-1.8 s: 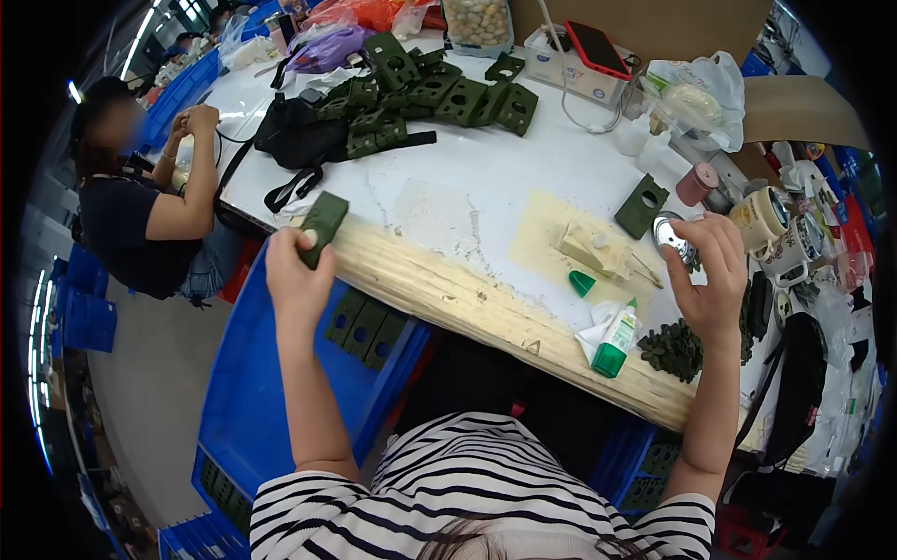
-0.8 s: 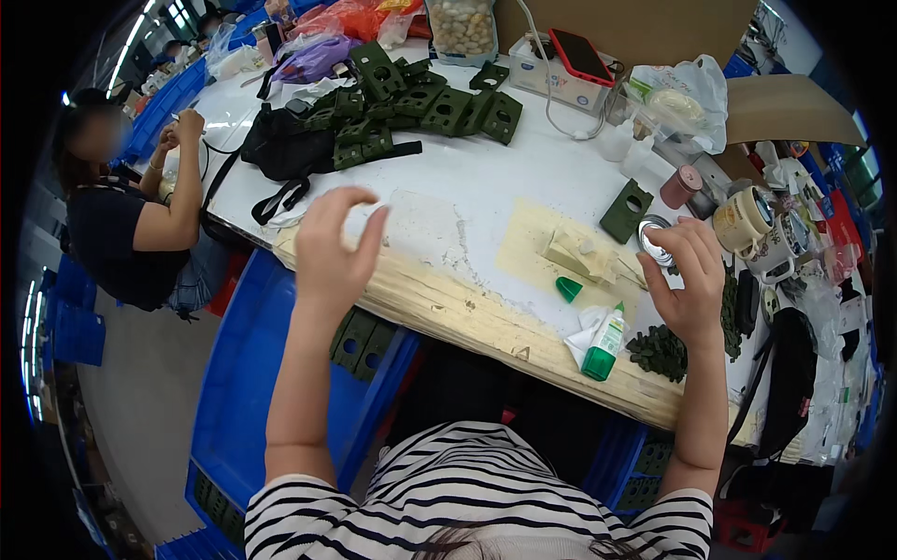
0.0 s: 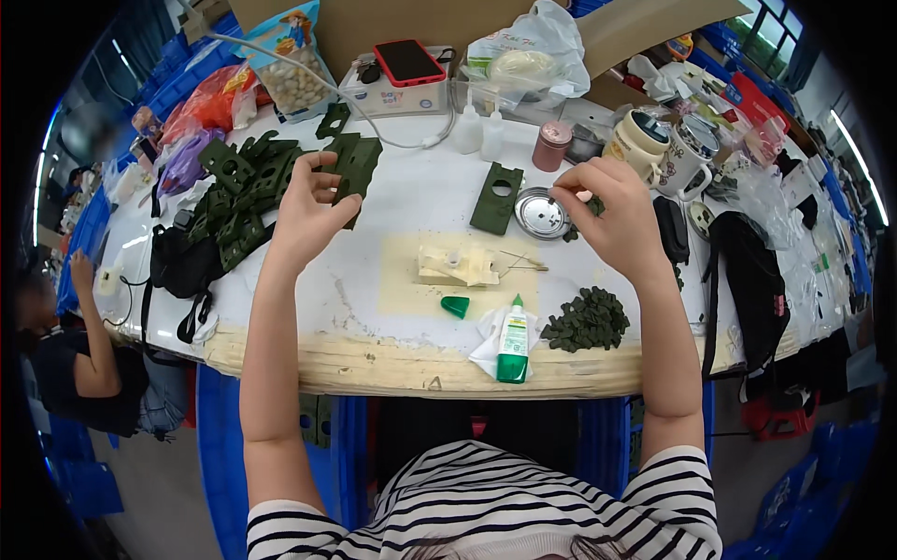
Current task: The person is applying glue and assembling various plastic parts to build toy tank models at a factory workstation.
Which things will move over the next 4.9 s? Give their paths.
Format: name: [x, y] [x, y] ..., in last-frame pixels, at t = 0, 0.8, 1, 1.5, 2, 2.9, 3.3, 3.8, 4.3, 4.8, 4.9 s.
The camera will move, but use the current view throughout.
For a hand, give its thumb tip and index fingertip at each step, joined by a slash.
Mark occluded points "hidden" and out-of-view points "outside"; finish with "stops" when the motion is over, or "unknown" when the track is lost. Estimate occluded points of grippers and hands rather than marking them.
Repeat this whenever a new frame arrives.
green toy tank hull plate: [356, 176] [420, 172] [423, 178] [439, 184] [466, 241] [402, 171] [390, 163] [383, 161] [387, 162] [380, 160] [377, 161]
white and green glue bottle: [514, 343] [507, 335] [621, 272] [614, 211] [611, 196] [495, 342] stops
clear plastic bag of small parts: hidden hidden hidden hidden hidden [809, 286] [800, 291] [838, 278] [835, 272] [824, 316] [817, 316]
left hand: [358, 197]/[339, 159] [448, 201]/[422, 152] [446, 201]/[425, 155] [448, 198]/[438, 148] [467, 270]/[479, 209] [402, 178]/[403, 146] [385, 169]/[398, 147] [383, 166]/[387, 139] [385, 167]/[392, 142] [378, 165]/[380, 139] [373, 168]/[379, 143]
right hand: [561, 193]/[572, 193] [512, 353]/[505, 321] [589, 298]/[630, 244] [606, 202]/[615, 202] [640, 198]/[605, 173] [513, 369]/[499, 336] [798, 317]/[800, 327] [862, 245]/[853, 237] [874, 259]/[869, 240] [793, 284]/[791, 276] [781, 283]/[781, 277]

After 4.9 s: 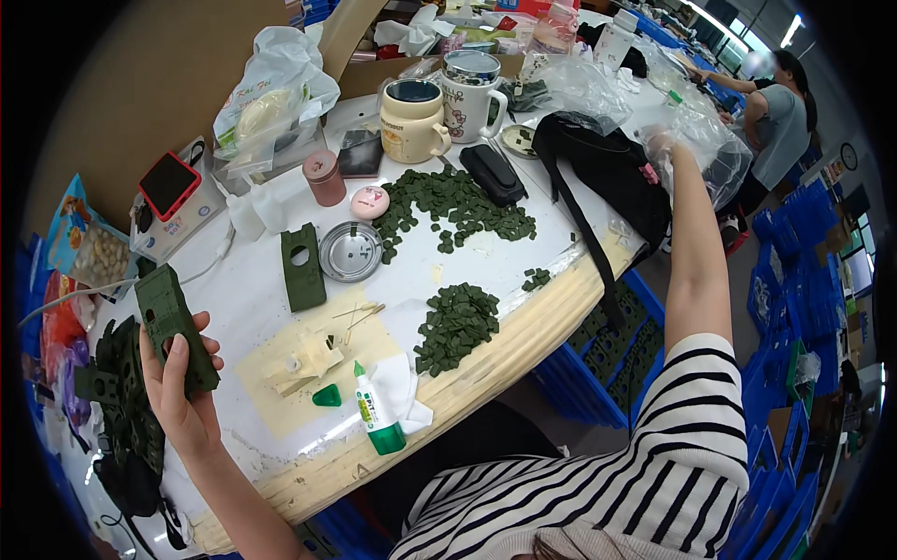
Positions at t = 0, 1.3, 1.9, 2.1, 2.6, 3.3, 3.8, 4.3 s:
clear plastic bag of small parts: [697, 151] [698, 163] [696, 183] stops
tiny green plastic hatch piece: hidden hidden hidden [575, 232] [515, 275] [526, 271] [553, 250] [547, 258]
right hand: [642, 142]/[639, 137] [655, 138]/[663, 135] [694, 182]/[691, 173] [591, 234]/[581, 221] [520, 284]/[506, 269] [530, 283]/[523, 265] [565, 252]/[559, 251] [558, 259]/[550, 254]

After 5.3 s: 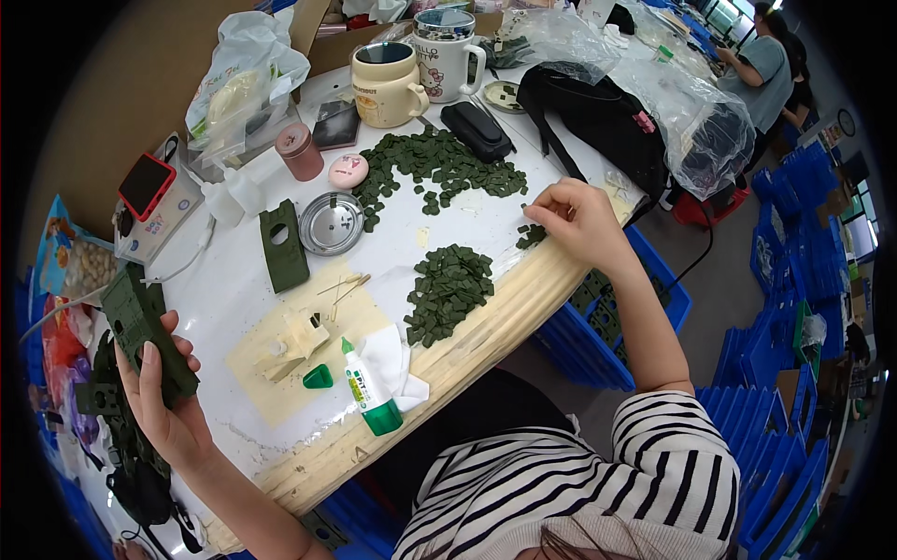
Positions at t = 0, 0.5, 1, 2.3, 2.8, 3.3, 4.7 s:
left hand: [145, 349]/[140, 311] [147, 343]/[139, 306] [157, 344]/[146, 307] [165, 344]/[144, 310] [161, 345]/[138, 312] [159, 344]/[138, 310] [153, 342]/[149, 304]
right hand: [534, 213]/[536, 210] [522, 241]/[518, 222] [647, 103]/[638, 98] [612, 92]/[608, 89] [607, 91]/[605, 85] [621, 77]/[626, 81] [705, 107]/[697, 117]

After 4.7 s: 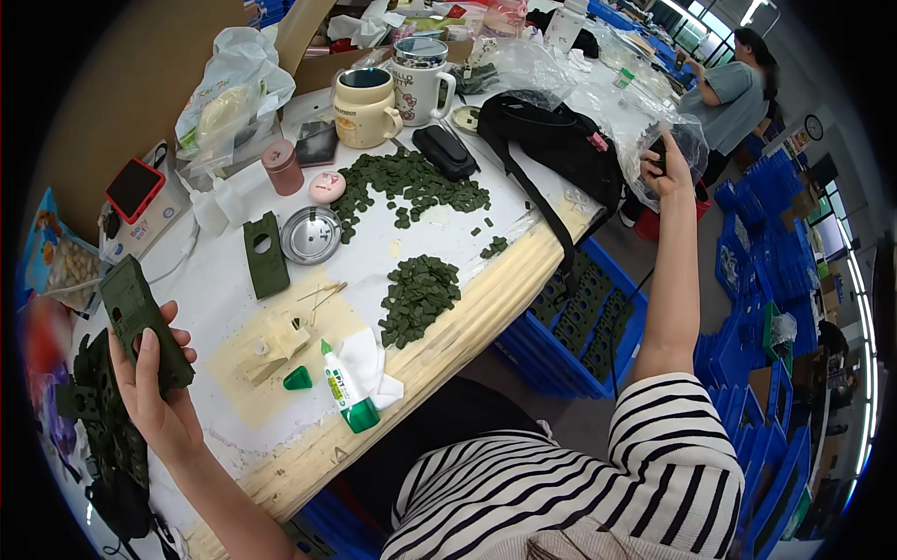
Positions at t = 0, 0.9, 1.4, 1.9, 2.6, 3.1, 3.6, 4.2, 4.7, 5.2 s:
green toy tank hull plate: [143, 323] [135, 320] [138, 319] [135, 320] [131, 320] [131, 320] [131, 321] [131, 320] [146, 319] [192, 301]
handful of small green plastic pieces: [656, 151] [488, 211] [471, 220] [464, 230] [453, 234] stops
right hand: [660, 124]/[652, 134] [473, 202]/[476, 201] [465, 213]/[474, 209] [464, 215]/[474, 210] [463, 213]/[480, 211] [475, 215]/[489, 209] [486, 217]/[495, 210] [491, 221]/[497, 214] [418, 254]/[420, 246] [258, 293]/[265, 281]

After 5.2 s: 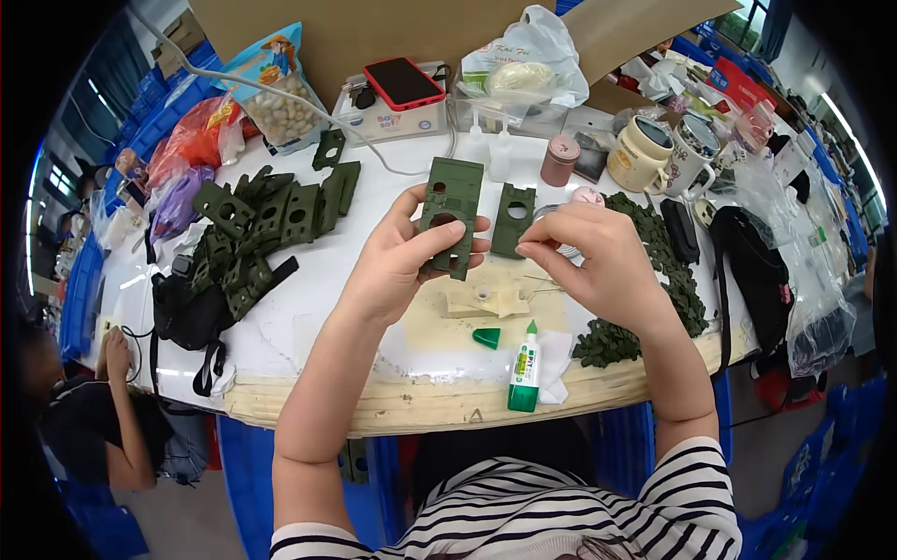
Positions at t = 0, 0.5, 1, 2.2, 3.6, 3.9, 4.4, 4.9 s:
green toy tank hull plate: [450, 214] [420, 218] [424, 215] [494, 279] [487, 269] stops
white and green glue bottle: [526, 370] [524, 383] [757, 282] [571, 251] [616, 235] [608, 236] [599, 233] [596, 237]
left hand: [454, 223]/[452, 195] [427, 220]/[427, 194] [431, 220]/[429, 190] [495, 311]/[494, 249] [505, 306]/[488, 229] stops
right hand: [529, 253]/[540, 247] [543, 390]/[532, 369] [758, 357]/[734, 246] [564, 263]/[552, 231] [612, 243]/[604, 211] [599, 243]/[596, 212] [590, 241]/[586, 213] [586, 243]/[584, 218]

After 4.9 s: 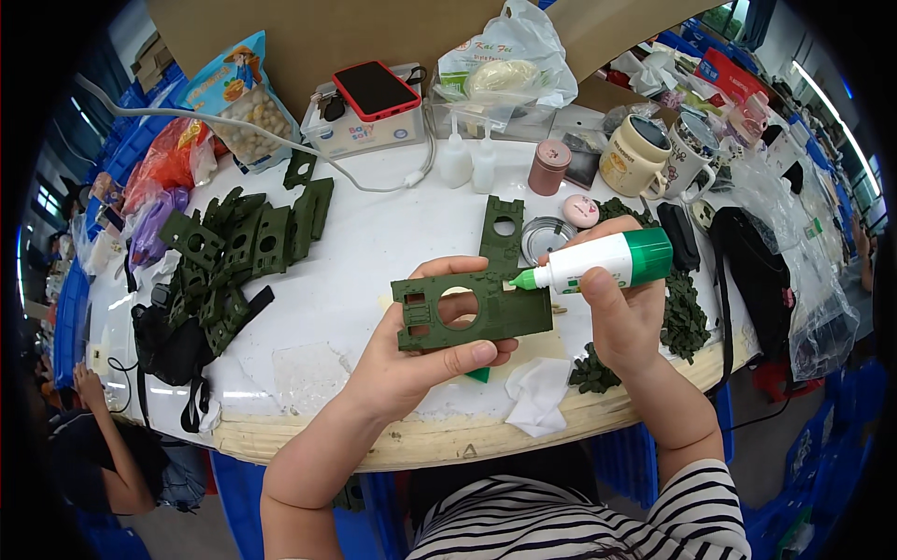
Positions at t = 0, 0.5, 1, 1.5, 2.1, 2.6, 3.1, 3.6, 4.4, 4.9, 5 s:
green toy tank hull plate: [472, 307] [472, 307] [470, 307] [469, 307] [467, 302] [468, 302] [468, 304] [468, 306] [509, 365] stops
white and green glue bottle: [596, 265] [592, 268] [588, 266] [588, 266] [593, 266] [589, 268] [588, 268] [599, 255] [585, 288] stops
right hand: [585, 276]/[581, 242] [576, 287]/[575, 252] [561, 289]/[571, 251] [560, 289]/[575, 252] [570, 286]/[576, 244] [564, 293]/[569, 252] [559, 293]/[569, 252] [591, 263]/[585, 228] [581, 314]/[569, 275] stops

